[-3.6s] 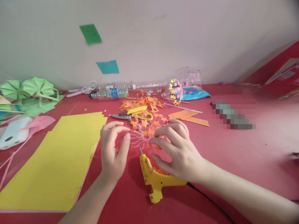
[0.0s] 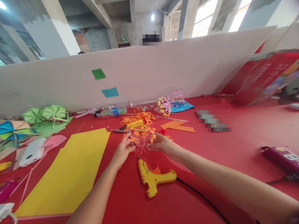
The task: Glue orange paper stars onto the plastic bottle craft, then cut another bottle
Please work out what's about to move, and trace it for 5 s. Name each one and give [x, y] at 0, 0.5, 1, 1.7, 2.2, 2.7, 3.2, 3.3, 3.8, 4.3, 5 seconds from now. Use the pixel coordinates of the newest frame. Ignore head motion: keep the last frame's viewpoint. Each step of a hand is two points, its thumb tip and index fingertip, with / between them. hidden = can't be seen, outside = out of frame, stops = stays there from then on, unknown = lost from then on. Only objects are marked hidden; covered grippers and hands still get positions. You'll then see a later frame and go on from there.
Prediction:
clear plastic bottle craft with orange stars: [140, 138] [136, 134] [131, 137] stops
left hand: [137, 146]/[133, 134] [137, 143]/[132, 133] [136, 147]/[133, 143] [138, 149]/[137, 142] stops
right hand: [150, 148]/[149, 136] [148, 145]/[145, 133] [155, 135]/[153, 128] [157, 137]/[152, 136] [161, 138]/[156, 136] [158, 140]/[151, 136] [156, 143]/[150, 138] [155, 144]/[149, 140] [156, 143]/[154, 148] [162, 138]/[157, 137] [151, 148]/[145, 146]

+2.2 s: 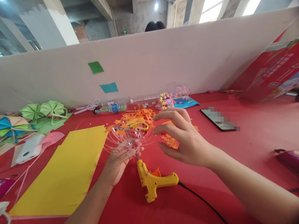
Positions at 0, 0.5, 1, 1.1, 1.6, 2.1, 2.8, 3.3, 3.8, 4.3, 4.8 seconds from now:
right hand: [161, 139]/[156, 137] [158, 142]/[150, 138] [156, 145]/[149, 140] [155, 146]/[148, 142] [156, 146]/[154, 151] [163, 140]/[157, 139] [150, 151]/[144, 149] [152, 154]/[146, 155] [160, 146]/[153, 150] [150, 155]/[142, 148] [149, 153]/[142, 151]

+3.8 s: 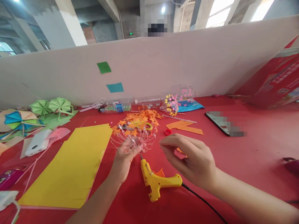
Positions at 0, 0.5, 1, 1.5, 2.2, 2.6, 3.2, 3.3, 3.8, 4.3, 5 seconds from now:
clear plastic bottle craft with orange stars: [134, 137] [135, 136] [136, 135] [136, 135] [135, 136] [137, 135] [140, 139] [140, 139] [140, 138] stops
left hand: [142, 145]/[140, 139] [143, 145]/[140, 140] [143, 146]/[140, 139] [143, 145]/[140, 139] [142, 145]/[140, 140] [144, 147]/[140, 140] [147, 148]/[143, 143] [147, 149]/[143, 142] [146, 147]/[142, 142] [144, 146]/[139, 141] [146, 147]/[142, 142]
right hand: [168, 146]/[160, 149] [156, 154]/[149, 147] [156, 153]/[148, 150] [155, 153]/[150, 156] [167, 149]/[158, 150] [155, 157]/[148, 150] [155, 157]/[148, 154] [155, 156]/[147, 154] [156, 158]/[150, 160] [163, 158]/[153, 159] [154, 157]/[149, 154]

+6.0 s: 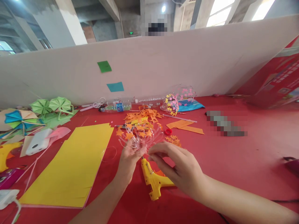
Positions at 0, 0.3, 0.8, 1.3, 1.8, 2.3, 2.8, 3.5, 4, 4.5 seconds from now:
right hand: [156, 155]/[150, 156] [163, 156]/[155, 156] [154, 161]/[147, 160] [154, 158]/[146, 157] [156, 157]/[148, 156] [156, 159]/[148, 162] [155, 157]/[148, 152] [154, 159]/[148, 157] [159, 156]/[152, 152] [153, 162]/[148, 160]

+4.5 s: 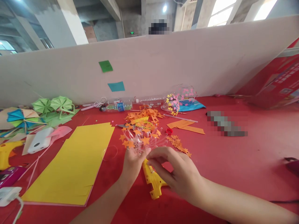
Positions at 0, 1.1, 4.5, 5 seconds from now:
right hand: [154, 161]/[150, 159] [156, 159]/[149, 161] [154, 165]/[147, 153] [157, 162]/[152, 162]

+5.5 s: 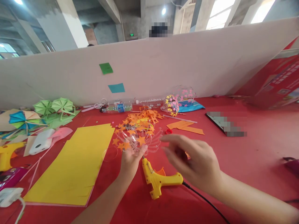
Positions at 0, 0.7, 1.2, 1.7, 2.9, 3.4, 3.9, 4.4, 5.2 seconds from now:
yellow hot glue gun: [157, 179] [157, 179] [157, 179] [157, 179] [157, 179] [157, 179] [157, 179] [154, 186] [173, 167]
small orange paper star: hidden hidden hidden hidden hidden [158, 162] [155, 160] [127, 138] [140, 145]
left hand: [145, 144]/[137, 136] [144, 145]/[139, 138] [130, 148]/[130, 135] [120, 136]/[118, 130] [161, 163]/[160, 172] [158, 162]/[159, 174] [154, 160]/[154, 168] [126, 140]/[127, 147] [139, 148]/[141, 153]
right hand: [166, 146]/[160, 142] [152, 138]/[151, 133] [153, 137]/[151, 134] [164, 132]/[161, 125] [167, 148]/[167, 154] [164, 163]/[158, 160] [164, 161]/[160, 162] [170, 189]/[159, 185] [164, 174]/[172, 175]

